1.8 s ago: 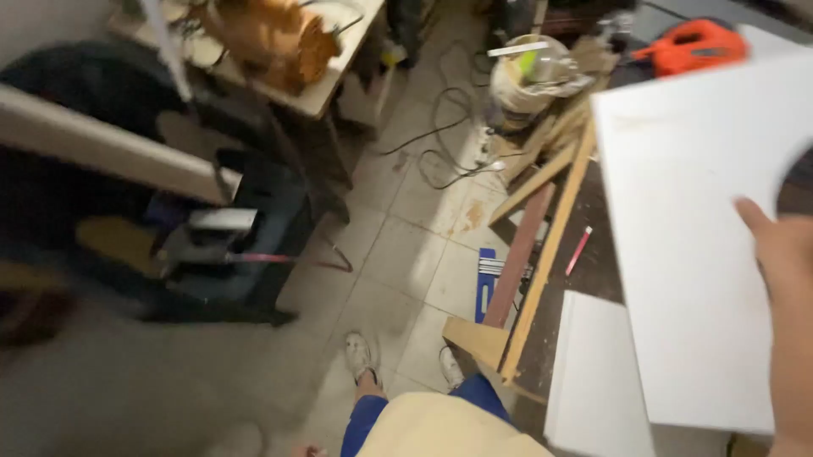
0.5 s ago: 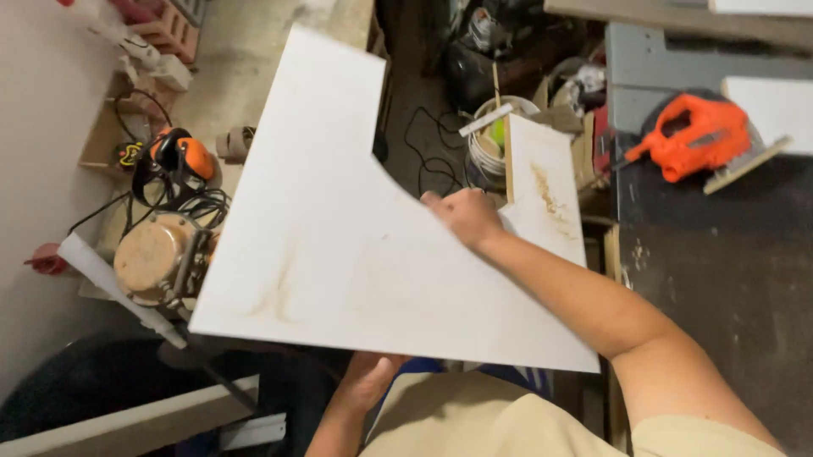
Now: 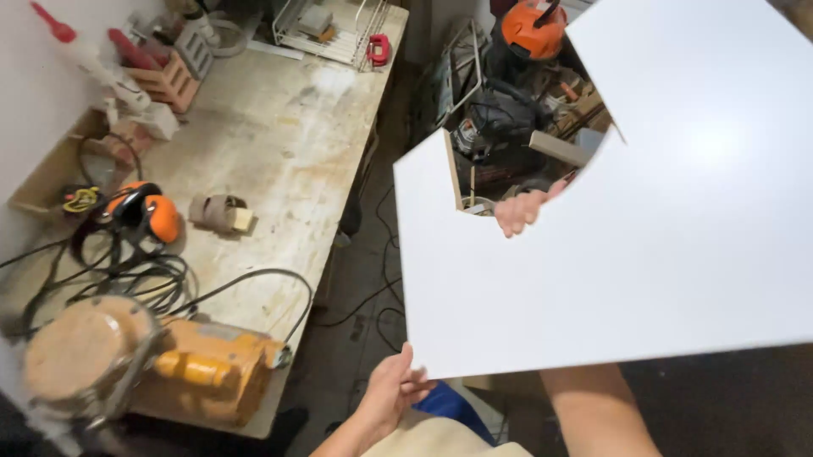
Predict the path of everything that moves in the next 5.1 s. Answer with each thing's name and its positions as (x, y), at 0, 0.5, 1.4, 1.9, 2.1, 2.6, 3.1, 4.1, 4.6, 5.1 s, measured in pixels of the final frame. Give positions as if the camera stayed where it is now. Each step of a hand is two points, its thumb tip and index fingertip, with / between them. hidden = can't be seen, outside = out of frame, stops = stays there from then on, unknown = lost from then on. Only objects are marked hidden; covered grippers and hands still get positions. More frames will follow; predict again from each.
white board with U-shaped cutout: (572, 260) (571, 215) (402, 175) (379, 166) (389, 161) (414, 154) (439, 149) (455, 163) (455, 164) (458, 173)
left hand: (406, 339)/(422, 359) (413, 245)/(424, 276) (285, 166)/(290, 190) (273, 158)/(271, 179) (276, 149)/(277, 170) (294, 135)/(298, 154) (308, 127)/(306, 146) (312, 138)/(317, 156) (315, 137)/(325, 157) (317, 135)/(329, 160)
right hand: (573, 205)/(542, 212) (637, 155)/(610, 157) (491, 136)/(503, 158) (472, 136)/(480, 152) (494, 138)/(497, 148) (534, 144)/(531, 150) (554, 129)/(554, 141) (577, 160)/(570, 167) (577, 162)/(570, 167) (580, 177)/(568, 181)

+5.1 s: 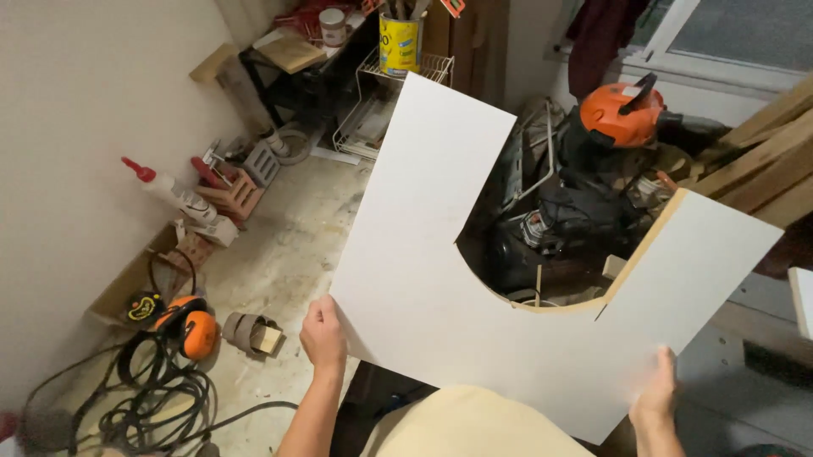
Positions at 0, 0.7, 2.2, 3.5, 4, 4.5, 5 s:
white board with U-shaped cutout: (489, 336) (487, 340) (527, 250) (538, 190) (521, 186) (541, 200) (568, 251)
left hand: (322, 298)/(335, 321) (321, 293)/(336, 313) (327, 168)/(349, 174) (382, 177)/(377, 169) (400, 112)/(389, 106) unknown
right hand: (666, 348)/(648, 347) (669, 355)/(652, 352) (803, 265)/(773, 252) (697, 254)/(706, 230) (684, 266)/(686, 242) (620, 327)/(593, 323) (606, 326)/(613, 307)

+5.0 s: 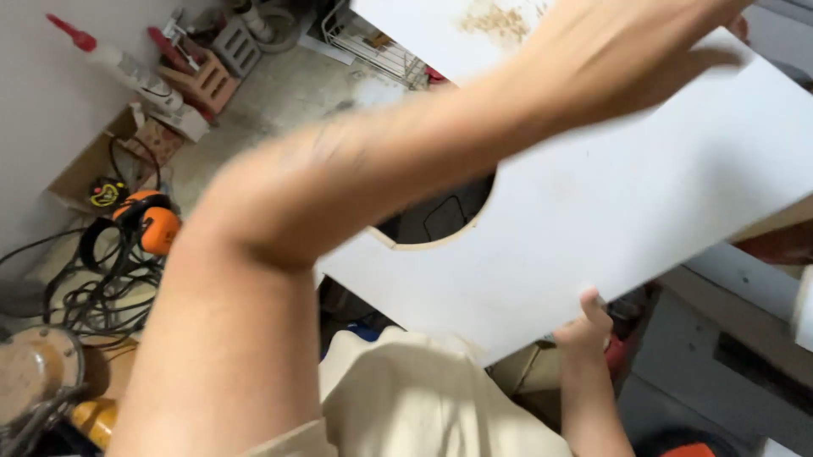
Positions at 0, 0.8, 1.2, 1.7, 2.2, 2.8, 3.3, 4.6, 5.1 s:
white board with U-shaped cutout: (559, 209) (474, 191) (415, 230) (374, 232) (368, 219) (375, 220) (363, 228) (350, 226) (338, 222)
brown sandpaper strip: hidden (211, 232) (211, 232) (211, 232) (211, 232) (211, 232) (211, 232) (213, 226) (237, 235)
right hand: (575, 296)/(589, 279) (630, 301)/(603, 219) (575, 279)/(577, 271) (498, 256)/(506, 261) (482, 236)/(489, 244) (472, 245)/(479, 249) (447, 265)/(452, 268) (459, 253)/(470, 258) (433, 247)/(441, 248)

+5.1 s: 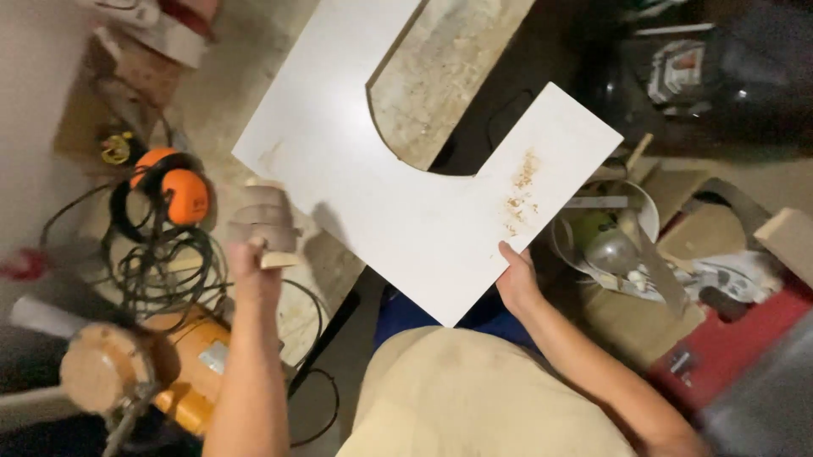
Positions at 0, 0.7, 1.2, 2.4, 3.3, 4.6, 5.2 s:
white board with U-shaped cutout: (381, 203) (321, 216) (286, 199) stops
small wooden block: (269, 228) (359, 275) (353, 284) (385, 275) (262, 264) (322, 279) (380, 317)
brown sandpaper strip: (264, 220) (355, 273) (349, 273) (385, 280) (333, 261) (354, 249) (436, 252)
left hand: (262, 235)/(248, 216) (321, 303)/(339, 265) (316, 302)/(343, 270) (358, 312)/(349, 287) (254, 320)/(235, 304) (291, 337)/(282, 315) (345, 335)/(365, 337)
right hand: (502, 237)/(510, 228) (481, 239)/(480, 233) (450, 246)/(460, 254) (376, 248)/(373, 249) (426, 278)/(432, 280) (339, 317)/(354, 314) (380, 346)/(374, 345)

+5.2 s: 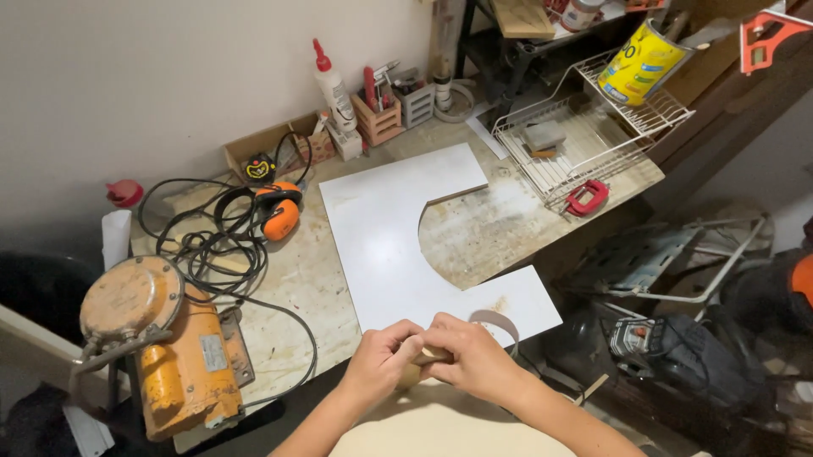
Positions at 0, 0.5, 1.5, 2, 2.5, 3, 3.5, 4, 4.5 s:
small wooden block: (419, 359) (426, 357) (418, 352) (425, 313) (421, 300) (439, 307) (439, 326) (454, 282) (414, 321)
brown sandpaper strip: (489, 325) (428, 352) (422, 329) (416, 313) (451, 259) (426, 267) (407, 282) (443, 298) (421, 274)
left hand: (421, 338)/(426, 352) (421, 356)/(418, 375) (425, 330)/(408, 376) unknown
right hand: (426, 368)/(429, 361) (429, 364)/(434, 357) (435, 339)/(434, 324) (432, 323)/(444, 324) (435, 294)/(440, 279) (441, 308)/(443, 287) (458, 299)/(457, 291) (443, 283)/(450, 283) (435, 294)/(440, 296)

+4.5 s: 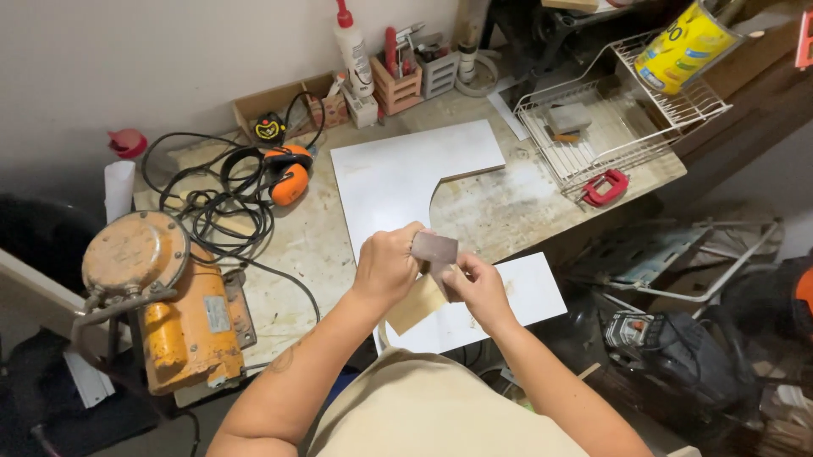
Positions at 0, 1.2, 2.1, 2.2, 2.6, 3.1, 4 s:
small wooden block: (423, 298) (416, 244) (421, 247) (425, 244) (376, 222) (442, 234) (429, 239)
brown sandpaper strip: (434, 251) (461, 261) (463, 270) (465, 275) (413, 251) (455, 267) (434, 269)
left hand: (427, 235)/(422, 255) (428, 292)/(440, 287) (446, 288)/(436, 275) (443, 290)/(433, 282) (410, 260)/(401, 239) (461, 291)/(441, 268) (449, 277)/(436, 257)
right hand: (445, 272)/(450, 274) (456, 254)/(459, 244) (467, 268)/(462, 247) (470, 267)/(464, 245) (536, 254)/(542, 245) (473, 256)/(459, 246) (478, 265)/(430, 255)

